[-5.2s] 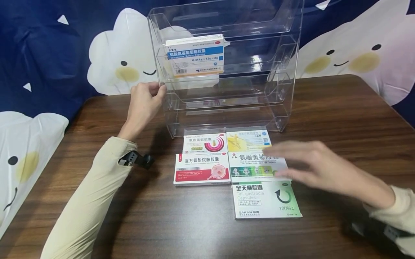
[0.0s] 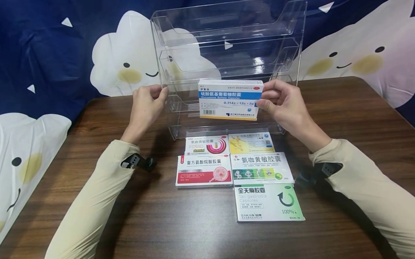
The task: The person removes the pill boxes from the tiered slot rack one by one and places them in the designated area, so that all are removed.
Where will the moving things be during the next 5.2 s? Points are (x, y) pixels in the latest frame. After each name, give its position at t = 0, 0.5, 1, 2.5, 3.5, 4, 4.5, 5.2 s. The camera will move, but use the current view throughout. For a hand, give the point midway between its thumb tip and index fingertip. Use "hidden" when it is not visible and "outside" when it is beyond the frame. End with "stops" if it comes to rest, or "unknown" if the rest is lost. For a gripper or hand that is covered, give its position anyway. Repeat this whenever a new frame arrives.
blue and white glucosamine capsule box: (230, 100) (226, 108) (225, 113) (223, 133) (213, 167) (208, 188) (205, 207) (203, 211)
right hand: (262, 99) (259, 104) (257, 111) (255, 128) (243, 155) (238, 172) (233, 192) (226, 209)

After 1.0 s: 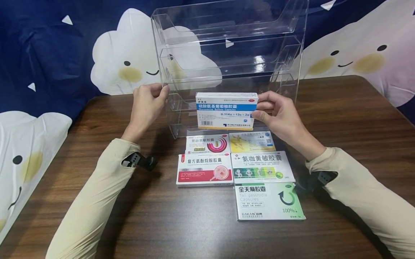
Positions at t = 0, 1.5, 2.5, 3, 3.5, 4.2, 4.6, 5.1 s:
blue and white glucosamine capsule box: (226, 112) (224, 131) (214, 166) (209, 187) (206, 206) stops
right hand: (258, 110) (256, 127) (244, 154) (239, 171) (234, 190) (227, 207) (214, 229) (220, 221)

